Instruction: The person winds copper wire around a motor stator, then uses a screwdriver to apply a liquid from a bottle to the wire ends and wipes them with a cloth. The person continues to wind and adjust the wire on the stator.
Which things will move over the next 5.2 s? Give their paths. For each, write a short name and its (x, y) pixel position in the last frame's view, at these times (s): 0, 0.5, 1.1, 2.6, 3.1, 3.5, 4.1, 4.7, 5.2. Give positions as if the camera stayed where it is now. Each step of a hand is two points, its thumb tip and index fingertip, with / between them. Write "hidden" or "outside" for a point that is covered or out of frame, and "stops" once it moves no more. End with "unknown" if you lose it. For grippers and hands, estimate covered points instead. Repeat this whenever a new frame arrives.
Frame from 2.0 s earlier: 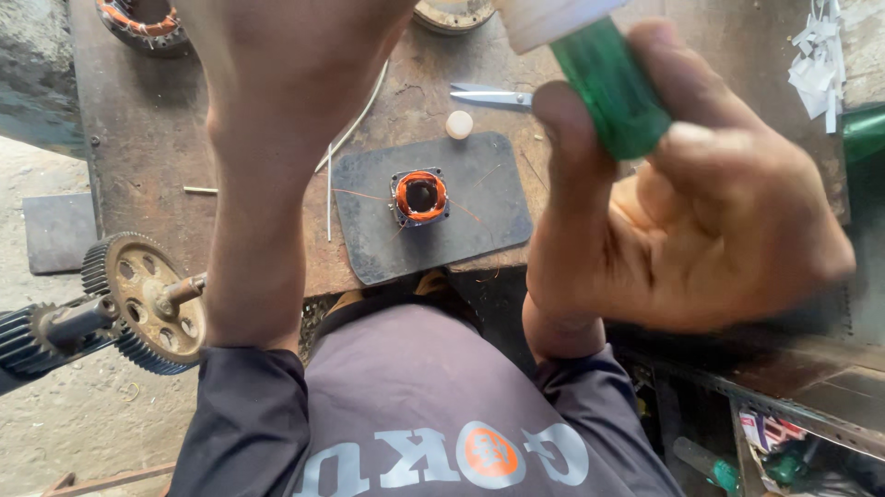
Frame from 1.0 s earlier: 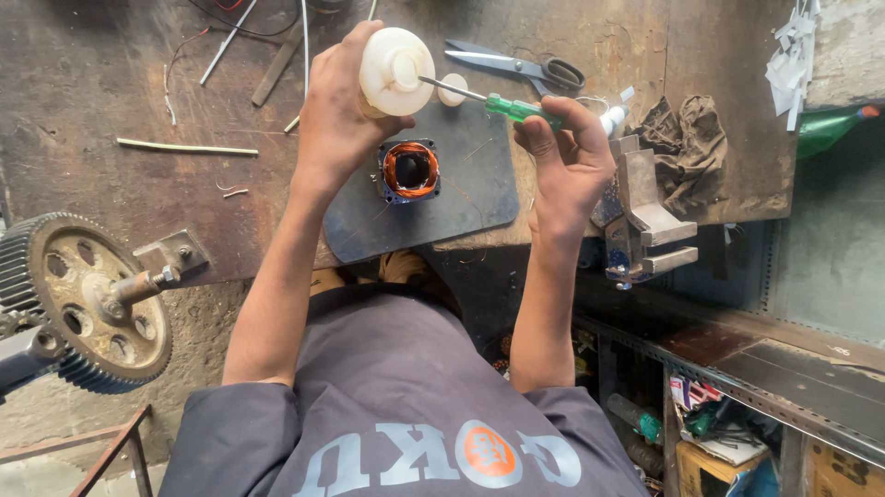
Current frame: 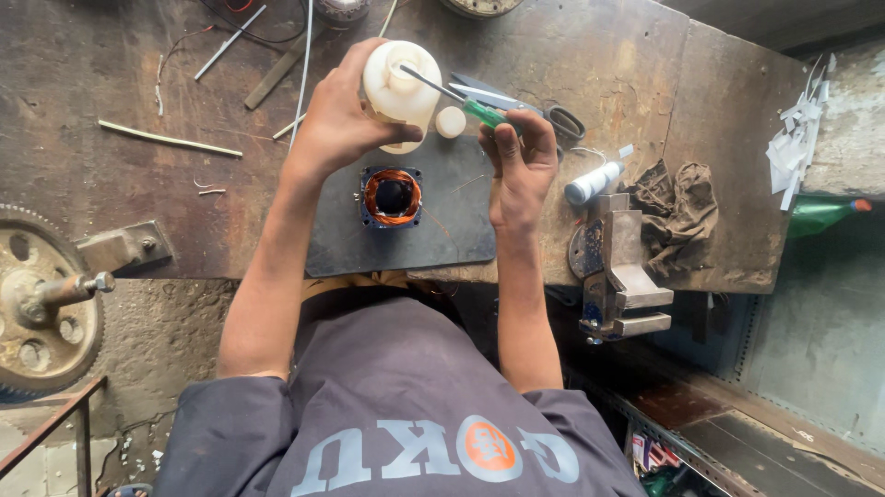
green-handled screwdriver: (470, 106) (484, 88) (476, 96) (387, 322) (414, 294) (414, 299) (382, 297) (387, 283) (389, 290)
copper wire lead: (320, 192) (320, 192) (320, 192) (320, 192) (320, 192) (320, 192) (309, 251) stops
thin copper wire lead: hidden hidden hidden (343, 276) (355, 254) stops
left hand: (434, 130)/(402, 27) (430, 121)/(403, 6) (406, 117)/(365, 3) (292, 341)/(285, 337) (285, 325)/(263, 285) (301, 209)/(289, 180) (275, 308)/(272, 299) (266, 312)/(261, 305) (267, 312)/(264, 306)
right hand: (502, 119)/(514, 99) (522, 98)/(522, 89) (517, 94)/(515, 83) (392, 336)/(399, 320) (418, 308)/(427, 293) (417, 314)/(429, 298) (384, 312)/(393, 290) (388, 296)/(389, 287) (393, 298)/(389, 297)

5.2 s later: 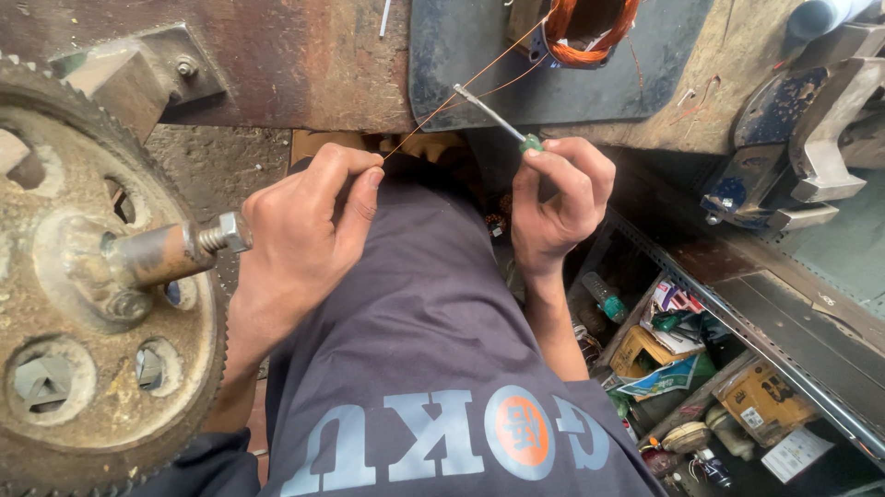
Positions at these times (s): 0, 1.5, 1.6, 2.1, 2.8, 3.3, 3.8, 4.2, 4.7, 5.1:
green-handled screwdriver: (527, 142) (476, 134) (469, 134) (456, 130) (453, 146) (499, 123) (502, 146) (512, 156) (505, 141) (498, 157)
copper wire lead: (460, 88) (458, 99) (457, 100) (457, 105) (453, 108) (454, 108) (448, 110) stops
left hand: (377, 172)/(370, 163) (379, 177)/(370, 169) (381, 180)/(372, 172) (383, 185)/(373, 177) (381, 185)/(370, 177) (378, 185)/(370, 180) (370, 188)/(363, 183) stops
right hand: (525, 152)/(535, 156) (477, 145)/(483, 150) (469, 145)/(477, 150) (454, 153)/(477, 140) (460, 168)/(477, 150) (502, 143)/(518, 126) (500, 167)/(520, 156) (502, 168)/(531, 151) (496, 152)/(519, 144) (493, 165)/(513, 164)

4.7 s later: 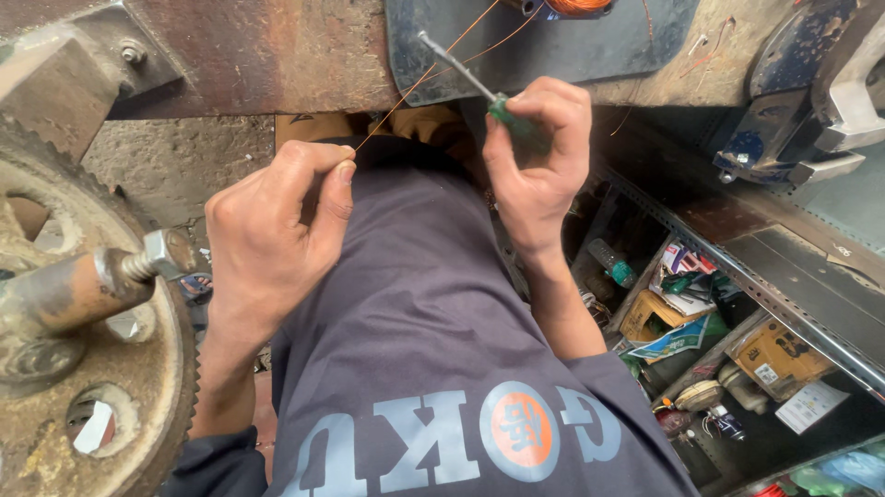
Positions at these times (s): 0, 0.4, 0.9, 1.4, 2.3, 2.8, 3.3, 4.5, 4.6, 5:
green-handled screwdriver: (498, 105) (491, 124) (471, 148) (484, 146) (519, 101) (509, 103) (519, 96) (473, 161) (494, 165) (514, 158)
copper wire lead: (429, 72) (429, 69) (432, 67) (434, 68) (435, 59) (440, 51) (440, 51) (444, 31) (436, 33) (439, 46)
left hand: (352, 165)/(340, 162) (349, 165)/(339, 160) (351, 166)/(341, 158) (355, 168)/(342, 160) (347, 162)/(339, 155) (342, 160)/(336, 150) (339, 158)/(338, 149) (320, 142)/(317, 134) (319, 138)/(311, 129) (386, 131)/(363, 83)
right hand: (490, 118)/(514, 107) (487, 134)/(509, 130) (467, 159)/(489, 153) (475, 161)/(497, 154) (508, 118)/(535, 107) (498, 127)/(524, 110) (526, 111)/(530, 86) (476, 159)/(496, 159) (487, 169)/(510, 160) (507, 170)/(526, 162)

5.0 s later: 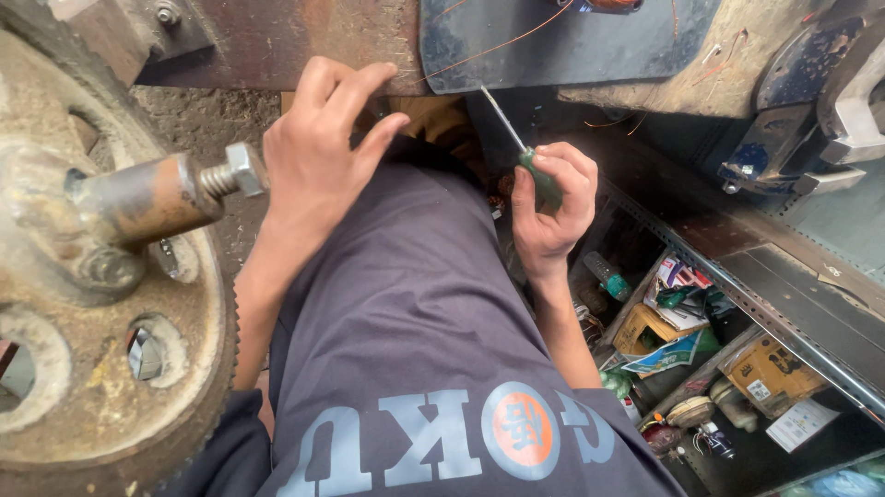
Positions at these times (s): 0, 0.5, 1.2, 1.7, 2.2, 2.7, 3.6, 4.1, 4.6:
green-handled screwdriver: (527, 155) (485, 148) (497, 125) (477, 143) (523, 95) (737, 111) outside outside outside
copper wire lead: (465, 34) (465, 52) (471, 51) (476, 45) (471, 48) outside stops
thin copper wire lead: (505, 44) (488, 57) (491, 61) (485, 65) (460, 71) (484, 31) hidden hidden hidden
left hand: (403, 120)/(385, 70) (383, 141)/(378, 126) (377, 162)/(375, 139) (373, 164)/(371, 137) (348, 158)/(342, 131) (407, 148)/(411, 109) outside outside outside
right hand: (519, 168)/(539, 158) (488, 149)/(498, 154) (492, 134)/(500, 142) (482, 139)/(486, 148) (512, 119)/(527, 117) (747, 128)/(751, 112) outside outside outside

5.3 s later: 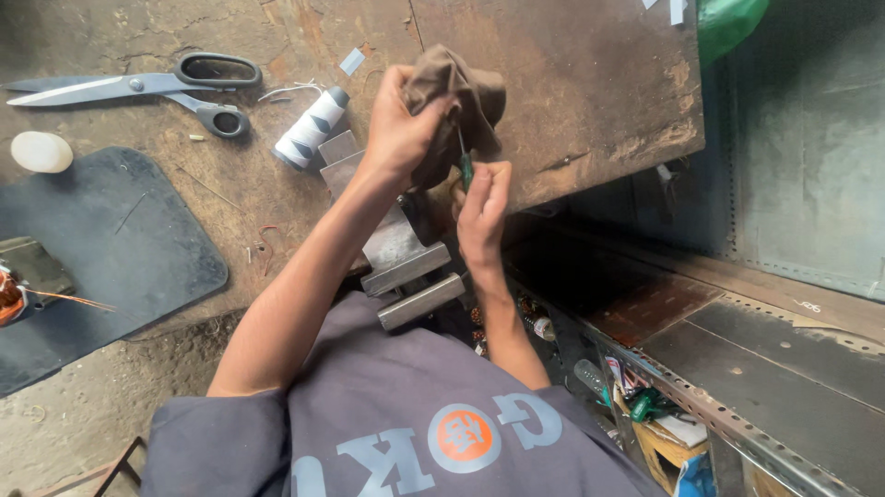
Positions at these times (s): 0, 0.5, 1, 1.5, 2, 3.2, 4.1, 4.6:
green-handled screwdriver: (466, 163) (482, 143) (473, 169) hidden hidden hidden hidden hidden
white bottle cap: (42, 152) (42, 152) (42, 152) (42, 152) (12, 144) outside outside hidden
brown cloth rag: (456, 108) (445, 111) (446, 107) (406, 108) stops
left hand: (458, 72)/(434, 54) (423, 77)/(420, 74) (452, 83)/(420, 50) outside outside outside outside unknown
right hand: (482, 151)/(470, 157) (450, 124)/(464, 110) (469, 146)/(491, 132) (479, 129)/(489, 111) (2, 196)/outside outside outside outside

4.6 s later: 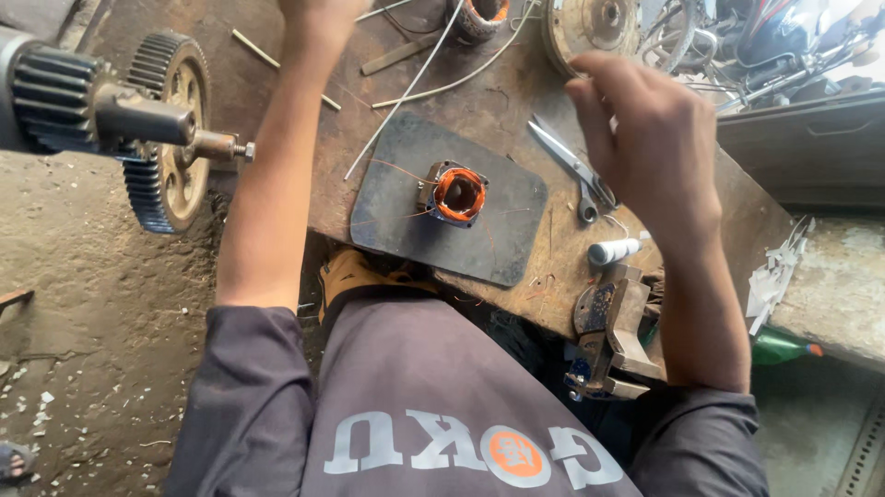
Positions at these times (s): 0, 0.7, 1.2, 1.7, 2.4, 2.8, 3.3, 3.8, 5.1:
brown cloth rag: (654, 295) (654, 295) (654, 295) (654, 295) (670, 280) (656, 257) (545, 244) (546, 240) (589, 268)
copper wire lead: (490, 240) (490, 240) (490, 240) (490, 240) (490, 240) (481, 242) (483, 235) hidden (506, 255)
right hand: (587, 84)/(585, 73) (545, 264)/(543, 257) (585, 291)/(585, 282) (638, 307)/(658, 301) (704, 265)/(707, 267) (704, 251)/(703, 251) (468, 226)/(477, 212) (477, 231)/(483, 223) (633, 237)/(627, 216)

